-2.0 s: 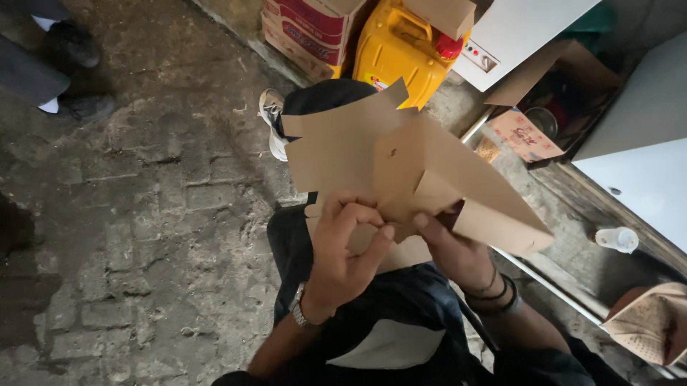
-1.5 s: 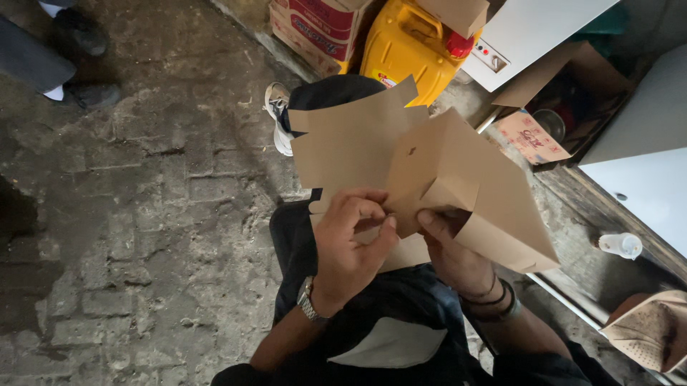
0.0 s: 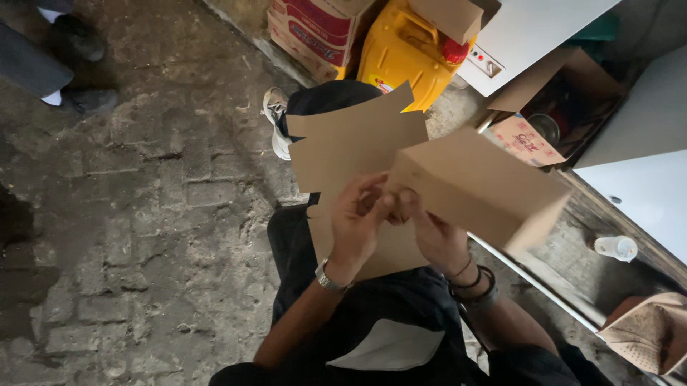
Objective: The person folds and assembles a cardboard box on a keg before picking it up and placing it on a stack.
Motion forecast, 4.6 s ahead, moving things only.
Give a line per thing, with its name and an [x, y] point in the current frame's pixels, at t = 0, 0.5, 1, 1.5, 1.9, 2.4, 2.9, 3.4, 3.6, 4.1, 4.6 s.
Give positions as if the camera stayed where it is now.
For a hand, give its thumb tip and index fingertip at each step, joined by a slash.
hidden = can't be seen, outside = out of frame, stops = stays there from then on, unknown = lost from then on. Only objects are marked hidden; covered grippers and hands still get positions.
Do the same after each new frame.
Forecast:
brown cardboard food box: [472, 191] [398, 146] [382, 161] [371, 173] [375, 199] [362, 169] [340, 149] [336, 158] [345, 153] [396, 30] [349, 67]
left hand: [390, 197]/[389, 174] [358, 193]/[346, 156] [342, 184]/[333, 181] [319, 173]/[308, 154] [317, 201]/[321, 181] [318, 169]/[319, 156] [301, 146]/[292, 139] [347, 212]/[333, 189] [329, 180]/[321, 167] [340, 138]/[290, 111] [315, 96]/[311, 94]
right hand: [413, 203]/[414, 201] [374, 205]/[363, 188] [478, 192]/[462, 144] [429, 174]/[436, 98] [416, 185]/[410, 146] [415, 158]/[417, 140] [448, 178]/[424, 131] [467, 145]/[434, 136] [470, 146]/[433, 130] [499, 61]/[482, 55] [474, 60]/[466, 54]

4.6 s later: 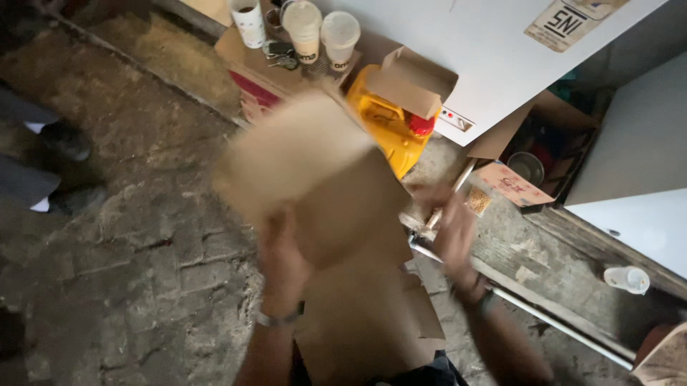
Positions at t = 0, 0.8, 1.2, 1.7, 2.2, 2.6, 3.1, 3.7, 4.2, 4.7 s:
brown cardboard food box: [317, 177] [338, 182] [332, 296] [338, 307] [345, 314] [347, 311] [350, 284] [349, 285] [350, 277] [348, 279]
brown cardboard food box: [413, 81] [425, 129] [326, 279] [331, 280] [341, 274] [348, 269] [361, 249] [359, 246] [355, 242] [353, 246]
left hand: [286, 214]/[282, 207] [288, 183]/[285, 160] [289, 299]/[275, 274] [293, 321]/[282, 300] [316, 327]/[270, 301] [321, 355]/[301, 318] [318, 368]/[294, 331] [342, 352]/[311, 319] [319, 327]/[315, 310] [313, 328]/[307, 297]
right hand: [432, 194]/[424, 178] [417, 233]/[410, 226] [392, 365]/[396, 357] [401, 350]/[392, 353] [399, 359]/[406, 358] [393, 352]/[402, 351] [374, 343]/[367, 344] [354, 350]/[350, 342] [360, 343]/[355, 330] [358, 347]/[353, 338]

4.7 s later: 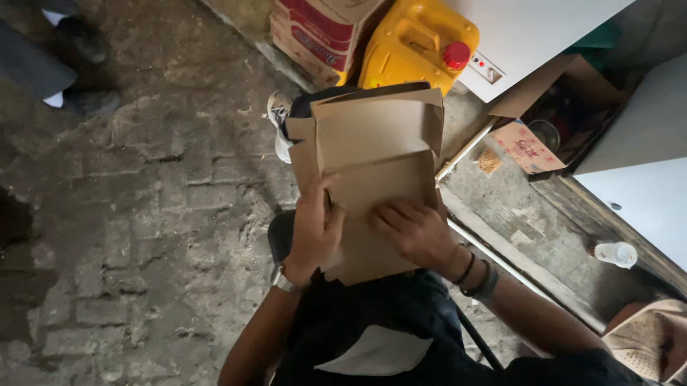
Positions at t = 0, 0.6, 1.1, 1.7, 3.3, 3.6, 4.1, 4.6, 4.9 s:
brown cardboard food box: [378, 161] [406, 185] [406, 169] [417, 202] [470, 9] [453, 5] outside stops
brown cardboard food box: [376, 155] [409, 125] [408, 106] [413, 138] [466, 19] [440, 24] [442, 15] stops
flat die-cut cardboard box blank: [370, 263] [370, 263] [370, 263] [370, 263] [370, 263] [370, 263] [370, 263] [364, 189] [371, 193]
left hand: [337, 202]/[337, 171] [345, 197]/[327, 160] [341, 156]/[309, 118] [369, 192]/[354, 125] unknown
right hand: [377, 224]/[372, 220] [447, 176]/[445, 162] [443, 161]/[464, 130] [476, 168]/[459, 140] [503, 12]/outside [475, 21]/[488, 6] [450, 105]/[448, 89] [406, 150]/[416, 132] [419, 137]/[422, 134]

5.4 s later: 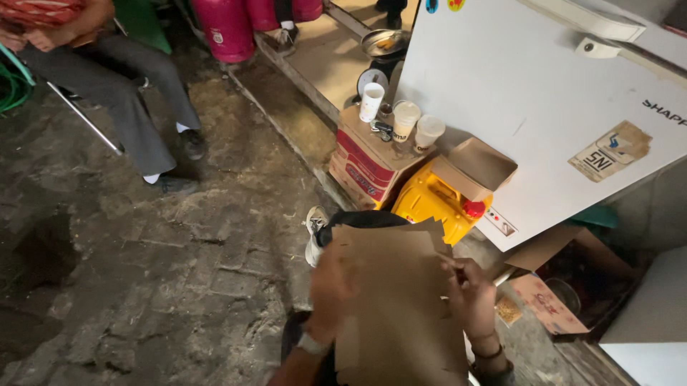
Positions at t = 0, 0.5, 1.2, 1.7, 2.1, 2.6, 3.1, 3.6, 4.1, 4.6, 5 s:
flat die-cut cardboard box blank: [397, 306] [419, 288] [443, 278] [439, 285] [418, 298] [423, 298] [448, 295] [468, 280] [483, 279] [475, 275] [439, 283]
left hand: [358, 267]/[346, 237] [424, 265]/[425, 257] [430, 287]/[426, 265] [431, 294]/[431, 283] [445, 298]/[444, 282] [442, 299]/[448, 281] [437, 293]/[432, 274] [445, 290]/[441, 265] [451, 285]/[454, 269] [447, 286]/[452, 268] [448, 276]/[441, 261]
right hand: [450, 271]/[444, 262] [454, 283]/[453, 280] [452, 294]/[450, 290] [457, 297]/[452, 298] [452, 298]/[450, 296] [453, 299]/[450, 299] [450, 295]/[450, 295] [452, 292]/[453, 294] [462, 292]/[463, 293] [447, 283]/[447, 282] [448, 277]/[457, 276]

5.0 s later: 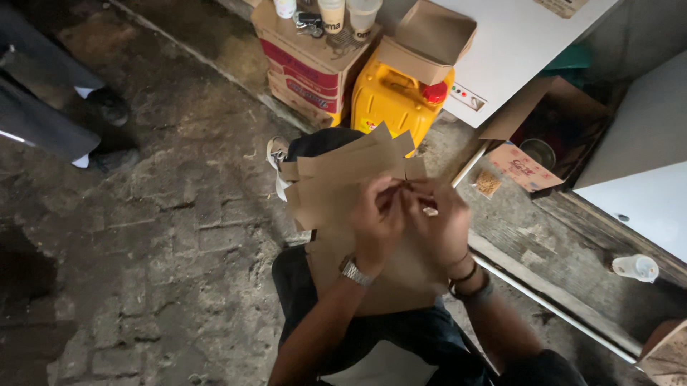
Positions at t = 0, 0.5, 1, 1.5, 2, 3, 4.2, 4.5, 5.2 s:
flat die-cut cardboard box blank: [370, 225] [373, 229] [365, 233] [363, 235] [359, 231] stops
left hand: [404, 191]/[393, 177] [300, 216]/[283, 204] [339, 234]/[341, 224] [336, 221]/[333, 219] [347, 220]/[347, 226] [339, 219]/[342, 220] [349, 224]/[343, 228] [346, 228]/[348, 225] [343, 230]/[345, 228]
right hand: [404, 191]/[415, 187] [419, 177]/[426, 175] [376, 204]/[369, 227] [365, 215]/[371, 219] [360, 219]/[362, 227] [362, 217]/[365, 227] [358, 223]/[362, 229] [361, 219]/[362, 225] [368, 220]/[370, 224]

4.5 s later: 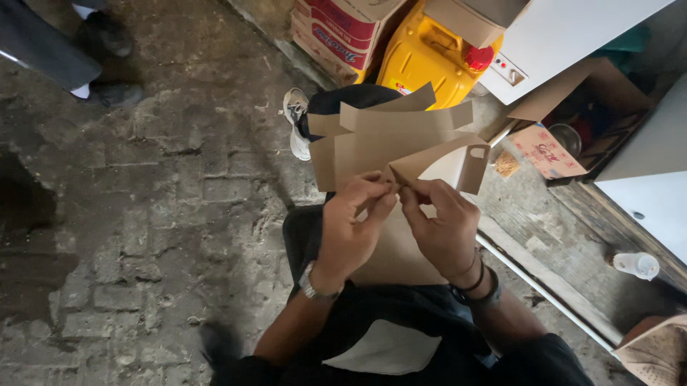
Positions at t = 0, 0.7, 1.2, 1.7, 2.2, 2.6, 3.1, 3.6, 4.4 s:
left hand: [393, 192]/[394, 190] [391, 194]/[392, 192] [393, 196]/[391, 192] [384, 189]/[377, 190] [390, 178]/[379, 182] [381, 173]/[381, 162] [387, 172]/[391, 143] [387, 169]/[396, 142] [347, 152]/[367, 151]
right hand: [407, 185]/[408, 191] [410, 187]/[414, 191] [406, 186]/[406, 190] [401, 187]/[399, 190] [398, 178]/[399, 174] [394, 172]/[396, 170] [395, 168]/[395, 165] [394, 168]/[385, 167] [449, 153]/[443, 142]

